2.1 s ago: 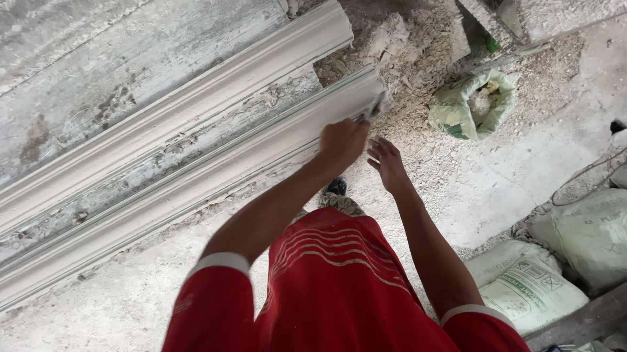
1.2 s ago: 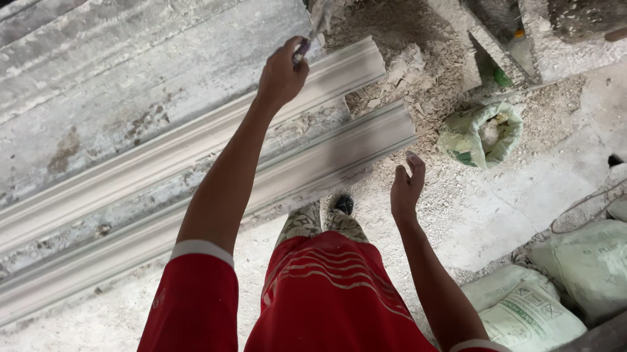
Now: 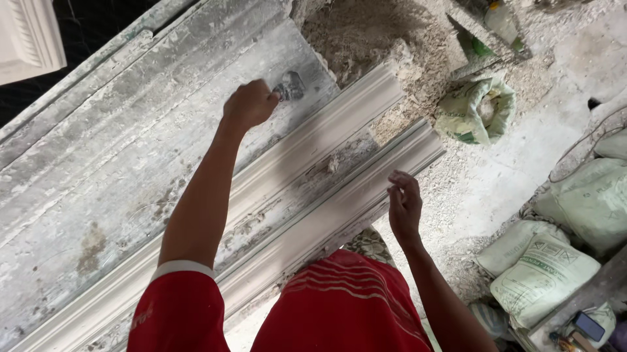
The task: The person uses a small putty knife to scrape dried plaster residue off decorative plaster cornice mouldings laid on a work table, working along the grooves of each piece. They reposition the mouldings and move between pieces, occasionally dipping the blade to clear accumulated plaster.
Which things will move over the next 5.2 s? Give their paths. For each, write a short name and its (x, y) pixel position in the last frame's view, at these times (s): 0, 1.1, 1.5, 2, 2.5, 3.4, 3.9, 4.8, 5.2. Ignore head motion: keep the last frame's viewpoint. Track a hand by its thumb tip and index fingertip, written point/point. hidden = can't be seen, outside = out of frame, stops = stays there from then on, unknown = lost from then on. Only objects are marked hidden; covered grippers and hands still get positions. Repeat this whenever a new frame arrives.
small putty knife with purple handle: (281, 91) (272, 253) (284, 309) outside outside outside outside outside outside
left hand: (283, 94)/(268, 101) (287, 266)/(268, 261) (304, 317)/(287, 316) outside outside outside outside outside outside
right hand: (393, 186)/(389, 179) (374, 192)/(368, 189) (308, 250)/(308, 241) outside outside outside outside outside outside

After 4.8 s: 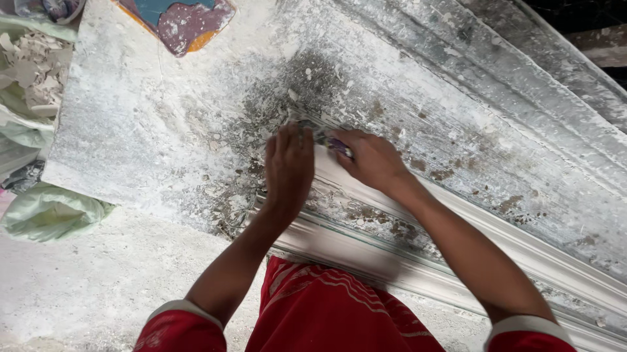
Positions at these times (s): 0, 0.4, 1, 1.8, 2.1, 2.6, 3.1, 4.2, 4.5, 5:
small putty knife with purple handle: (324, 139) (309, 129) (337, 154) (316, 135) (356, 153) (416, 182) (431, 188) (576, 256) (614, 282) outside
left hand: (304, 146)/(306, 131) (286, 141)/(291, 118) (338, 163)/(346, 161) (284, 120)/(314, 123) (326, 136)/(353, 142) (397, 171)/(411, 171) (417, 176)/(430, 177) (571, 248)/(577, 247) (601, 272)/(608, 270) (622, 285)/outside
right hand: (331, 153)/(331, 133) (318, 144)/(318, 122) (347, 202)/(342, 193) (418, 240)/(451, 248) (417, 239)/(451, 248) (417, 235)/(445, 241) (408, 228)/(439, 234) (548, 342)/(555, 336) (579, 340)/(585, 334) outside

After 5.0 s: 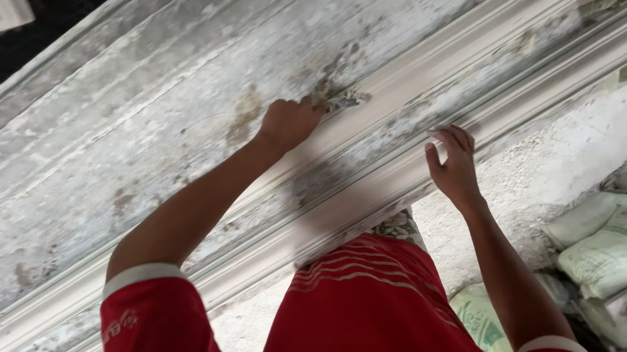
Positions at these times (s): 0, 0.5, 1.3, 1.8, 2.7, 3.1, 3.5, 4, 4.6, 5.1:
small putty knife with purple handle: (333, 103) (488, 6) outside outside outside outside (380, 139) (304, 308) outside outside
left hand: (303, 118)/(320, 101) (458, 23)/(467, 9) outside outside outside outside (399, 158)/(394, 154) (321, 316)/(291, 318) outside/(274, 350) outside
right hand: (427, 145)/(429, 133) (527, 68)/(532, 51) (549, 65)/(556, 47) (554, 61)/(558, 47) (548, 59)/(548, 45) (554, 60)/(553, 48) (459, 93)/(454, 93) (318, 241)/(325, 237) (242, 309)/(246, 300) (102, 344)/(104, 337)

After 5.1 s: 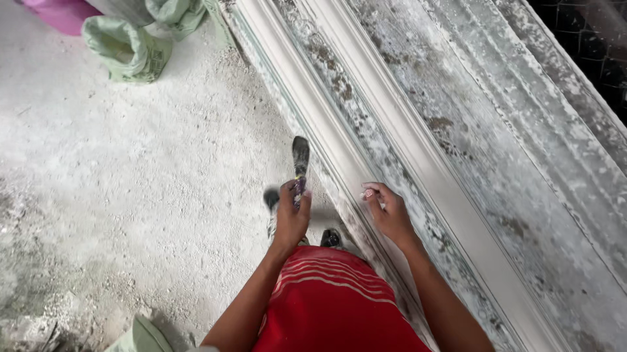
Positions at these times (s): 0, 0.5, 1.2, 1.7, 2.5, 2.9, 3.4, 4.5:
small putty knife with purple handle: (300, 173) (308, 58) (319, 45) (299, 21) (312, 45) (310, 41) (318, 46) (328, 60)
left hand: (306, 191)/(300, 183) (318, 78)/(304, 60) (329, 59)/(312, 47) (288, 27)/(294, 42) (291, 37)/(302, 45) (293, 35)/(301, 45) (299, 39)/(310, 48) (310, 55)/(320, 61)
right hand: (369, 194)/(365, 187) (356, 129)/(358, 126) (353, 123)/(355, 123) (358, 151)/(369, 149) (366, 158)/(384, 172) (361, 164)/(379, 173) (362, 166)/(381, 168) (360, 160)/(379, 162)

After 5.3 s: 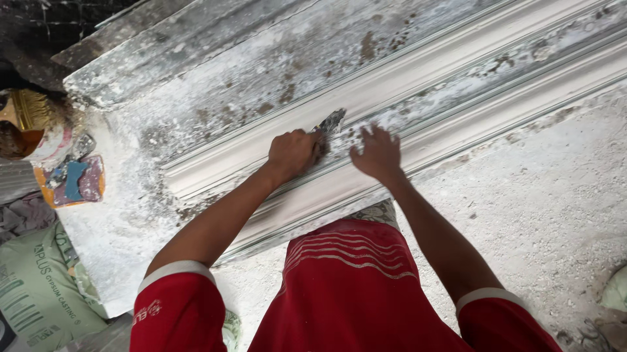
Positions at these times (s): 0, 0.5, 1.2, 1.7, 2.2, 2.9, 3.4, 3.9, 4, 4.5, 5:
small putty knife with purple handle: (322, 130) (319, 122) (357, 109) (379, 103) (467, 63) (494, 36) (484, 42) (490, 47) (498, 46) (539, 31) outside
left hand: (317, 146)/(318, 140) (307, 141)/(316, 132) (349, 124)/(355, 118) (374, 119)/(370, 115) (458, 78)/(460, 75) (483, 44)/(483, 48) (474, 52)/(473, 51) (480, 59)/(484, 53) (491, 58)/(495, 52) (518, 49)/(529, 36) (573, 15)/(580, 8)
right hand: (352, 147)/(363, 126) (434, 112)/(442, 93) (451, 101)/(468, 82) (458, 101)/(473, 84) (459, 107)/(472, 88) (580, 79)/(579, 60) (611, 38)/(616, 18) (607, 27)/(623, 5) (607, 27)/(620, 8) outside outside

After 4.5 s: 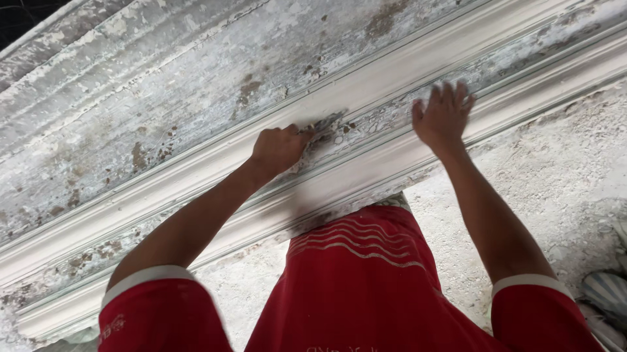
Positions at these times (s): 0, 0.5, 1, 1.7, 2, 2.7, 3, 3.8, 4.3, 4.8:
small putty knife with purple handle: (316, 128) (373, 94) (350, 106) (387, 90) (450, 61) (479, 45) (448, 58) (507, 27) (509, 38) (541, 26)
left hand: (297, 147)/(309, 133) (351, 111)/(363, 101) (339, 122)/(346, 114) (369, 103)/(384, 93) (430, 79)/(430, 80) (459, 60)/(459, 62) (433, 72)/(442, 67) (482, 45)/(493, 39) (495, 56)/(503, 46) (523, 52)/(531, 36)
right hand: (415, 97)/(434, 82) (453, 86)/(469, 68) (450, 83)/(462, 67) (467, 77)/(475, 60) (469, 78)/(473, 65) (471, 82)/(473, 69) (536, 62)/(536, 48) (571, 23)/outside (583, 25)/outside (617, 11)/outside

